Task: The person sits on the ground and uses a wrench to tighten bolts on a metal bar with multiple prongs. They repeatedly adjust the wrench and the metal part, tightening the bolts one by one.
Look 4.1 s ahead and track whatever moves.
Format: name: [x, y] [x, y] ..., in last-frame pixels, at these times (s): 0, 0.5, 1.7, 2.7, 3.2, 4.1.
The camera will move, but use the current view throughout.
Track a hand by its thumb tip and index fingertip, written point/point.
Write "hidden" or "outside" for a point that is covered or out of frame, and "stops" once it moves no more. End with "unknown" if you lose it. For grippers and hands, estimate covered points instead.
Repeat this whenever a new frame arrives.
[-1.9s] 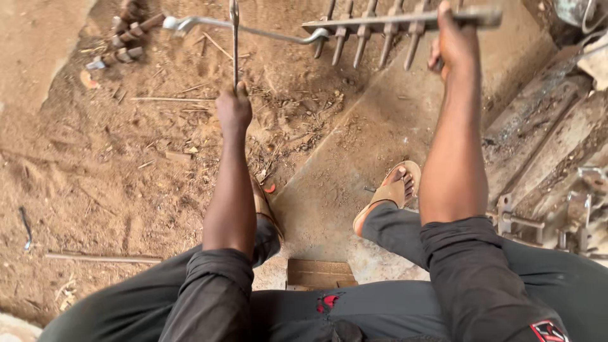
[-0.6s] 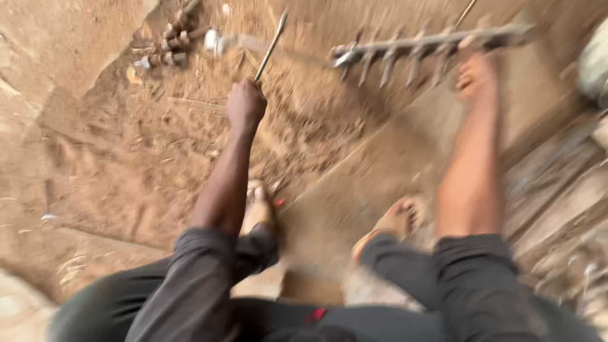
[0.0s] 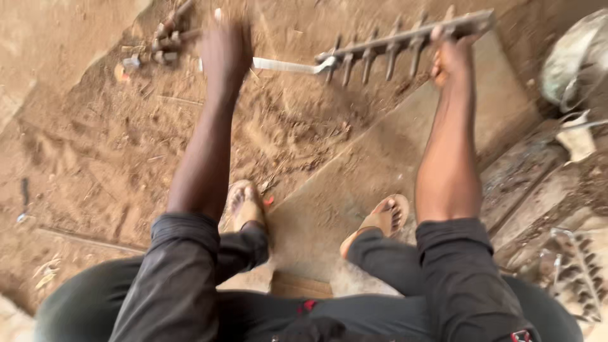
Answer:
rusty metal bar with a row of bolts: [404, 40] [396, 49] [393, 49] [385, 50] [387, 44] [377, 98]
long chrome ring wrench: [270, 65] [260, 51] [247, 24] [247, 46] [231, 15] [244, 79]
dark rusty open-end wrench: [248, 26] [247, 3] hidden hidden hidden hidden
left hand: [243, 34]/[241, 44] [238, 30]/[240, 40] [201, 30]/[204, 30] outside outside [159, 13]/[157, 21]
right hand: [435, 41]/[437, 50] [430, 49]/[436, 57] [437, 53]/[439, 68] [426, 48]/[430, 63] [428, 52]/[434, 61] [420, 102]/[425, 114]

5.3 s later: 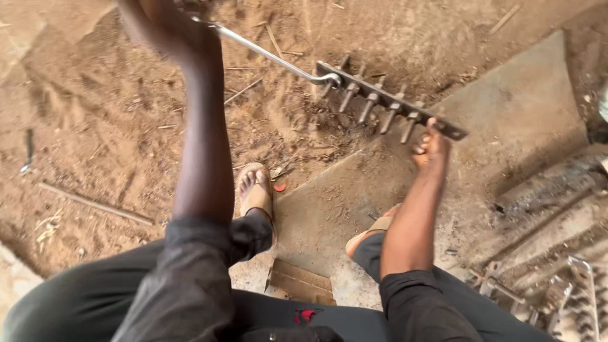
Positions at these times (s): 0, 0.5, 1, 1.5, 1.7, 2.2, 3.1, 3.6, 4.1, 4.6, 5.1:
rusty metal bar with a row of bolts: [389, 101] [370, 102] [359, 108] [365, 109] [361, 107] [334, 53] [344, 79] [329, 84] [263, 106] [220, 126] [246, 94]
long chrome ring wrench: [258, 49] [238, 77] [238, 93] [233, 90] [225, 81] outside [536, 36] [453, 6] [139, 41] [76, 148] [112, 33]
dark rusty open-end wrench: hidden [206, 64] [211, 102] [217, 114] [206, 109] [20, 69] [247, 132] [188, 94] [65, 256] outside [17, 223]
right hand: [431, 118]/[429, 132] [409, 121]/[410, 129] [341, 112]/[358, 83] [346, 92]/[339, 91] [342, 90]/[338, 84] [332, 59]/[333, 60] [335, 77]/[340, 79] [324, 87]/[329, 83] [260, 102]/[275, 104] [223, 130]/[246, 110] [241, 107]/[263, 108]

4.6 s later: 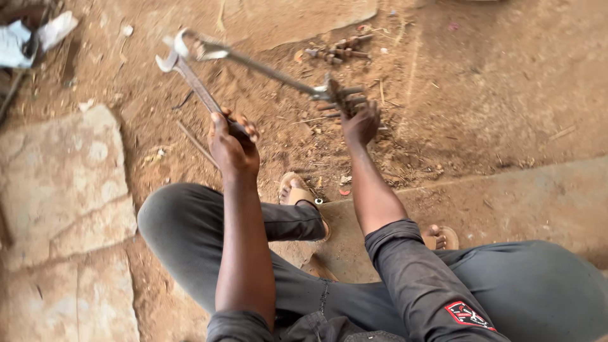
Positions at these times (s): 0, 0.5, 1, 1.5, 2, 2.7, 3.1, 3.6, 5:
rusty metal bar with a row of bolts: [344, 103] [369, 96] [380, 96] [389, 98] [367, 104] [341, 110] [349, 114] [350, 106] [354, 117]
long chrome ring wrench: [257, 66] [328, 27] [373, 26] [403, 33] [367, 2] [253, 59] [262, 65] [291, 62] [271, 92]
dark rusty open-end wrench: [202, 93] [283, 48] [242, 50] [368, 29] [523, 113] [425, 114] [346, 93] hidden [278, 95]
left hand: [212, 118]/[227, 117] [277, 77]/[289, 87] [281, 53]/[293, 60] [349, 55]/[357, 74] [443, 94]/[435, 86] [362, 119]/[357, 110] [316, 116]/[308, 119] unknown
right hand: [342, 107]/[364, 104] [360, 102]/[370, 112] [374, 92]/[376, 110] [380, 99]/[377, 110] [370, 103]/[376, 109] [333, 125]/[339, 124] [342, 124]/[355, 126] [347, 124]/[362, 126] [345, 117]/[358, 118]

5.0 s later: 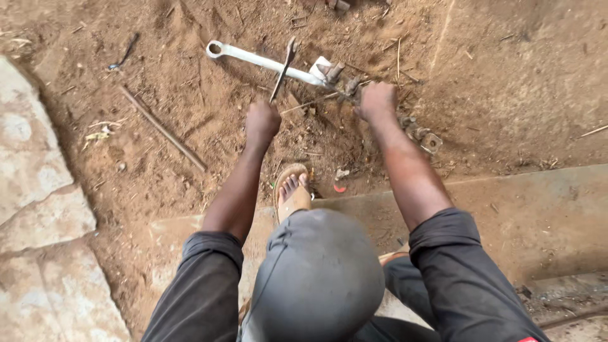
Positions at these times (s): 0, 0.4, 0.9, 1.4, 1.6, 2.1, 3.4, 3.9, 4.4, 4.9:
rusty metal bar with a row of bolts: [375, 105] [381, 99] [383, 102] [391, 102] [391, 102] [391, 102] [412, 107] [407, 110] stops
long chrome ring wrench: [266, 63] [276, 57] [276, 62] [284, 60] [284, 60] [284, 60] [272, 90] [273, 88] [274, 86] [268, 87]
dark rusty open-end wrench: [281, 78] [263, 54] [270, 52] [305, 141] [337, 141] [358, 160] [362, 170] stops
left hand: [274, 98]/[273, 110] [282, 71]/[279, 59] [278, 80]/[282, 82] [306, 168]/[305, 173] [328, 169]/[328, 170] [282, 71]/[279, 47] [272, 81]/[262, 88] unknown
right hand: [362, 101]/[379, 106] [365, 110]/[385, 100] [370, 106]/[390, 92] [332, 153]/[331, 155] [332, 158]/[321, 164] [358, 174]/[356, 182] [392, 104]/[395, 111] [391, 98]/[397, 99] [393, 96]/[398, 101] [395, 100]/[398, 102]

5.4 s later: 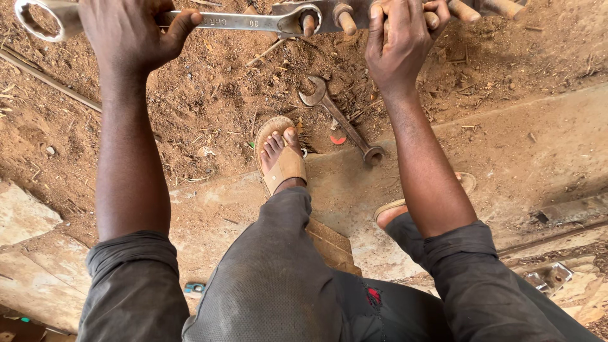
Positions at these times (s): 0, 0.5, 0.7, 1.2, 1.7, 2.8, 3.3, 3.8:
rusty metal bar with a row of bolts: [401, 11] [400, 10] [400, 11] [397, 12] [408, 14] [386, 7] [386, 1] [376, 2]
long chrome ring wrench: [173, 19] [173, 19] [173, 18] [170, 18] [185, 23] outside outside outside
dark rusty open-end wrench: [341, 120] [341, 120] [341, 120] [341, 120] [341, 120] [319, 118] [284, 107] [107, 13]
left hand: [186, 27]/[158, 23] [188, 26]/[160, 19] [188, 27]/[160, 18] [187, 26]/[161, 17] [189, 11]/[163, 1] [334, 136]/[320, 142] [284, 130]/[289, 123] [107, 50]/[119, 56]
right hand: [377, 9]/[386, 1] [379, 11]/[386, 8] [377, 8]/[384, 11] [373, 9]/[379, 19] [384, 13]/[389, 21] outside outside outside

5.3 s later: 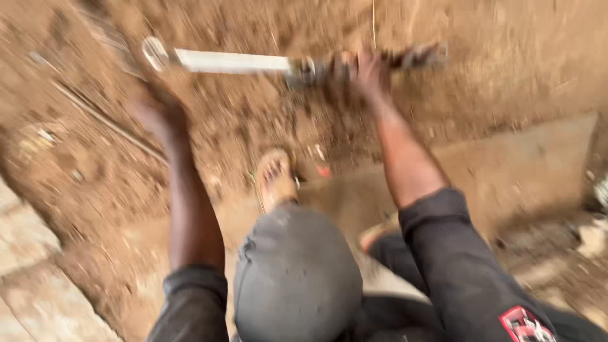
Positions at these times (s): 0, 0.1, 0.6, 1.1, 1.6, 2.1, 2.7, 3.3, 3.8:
rusty metal bar with a row of bolts: [367, 66] [367, 72] [367, 59] [372, 55] [376, 60] [374, 64] [373, 67] [375, 71] [368, 86]
long chrome ring wrench: [231, 63] [230, 64] [232, 76] [231, 62] [242, 70] [239, 75] [237, 82] [243, 87] [250, 120]
dark rusty open-end wrench: [123, 55] [74, 94] [105, 79] [179, 88] [217, 92] [194, 89] [233, 106] [237, 109] [242, 136]
left hand: [165, 83]/[170, 82] [157, 85]/[160, 80] [159, 94]/[162, 81] [185, 93]/[193, 95] [217, 115]/[222, 119] [219, 114]/[224, 115] [237, 131]/[239, 137] [239, 134]/[241, 141] [242, 155]/[242, 168]
right hand: [350, 57]/[362, 42] [349, 57]/[359, 44] [351, 58]/[352, 46] [346, 53]/[356, 36] [348, 56]/[356, 48] [347, 58]/[355, 56] [351, 69]/[356, 67] [355, 85]/[360, 76] [326, 134]/[329, 123]

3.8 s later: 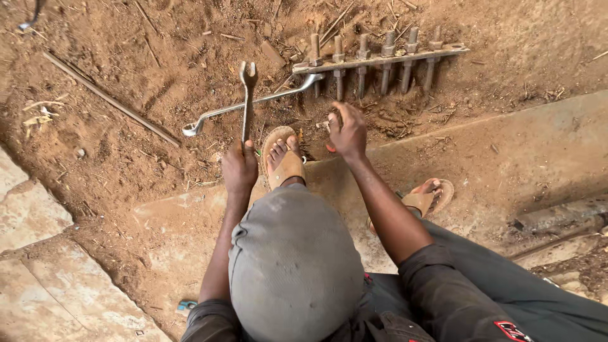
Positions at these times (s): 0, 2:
dark rusty open-end wrench: [247, 119] outside
right hand: [335, 115]/[338, 103] [589, 105]/[574, 92]

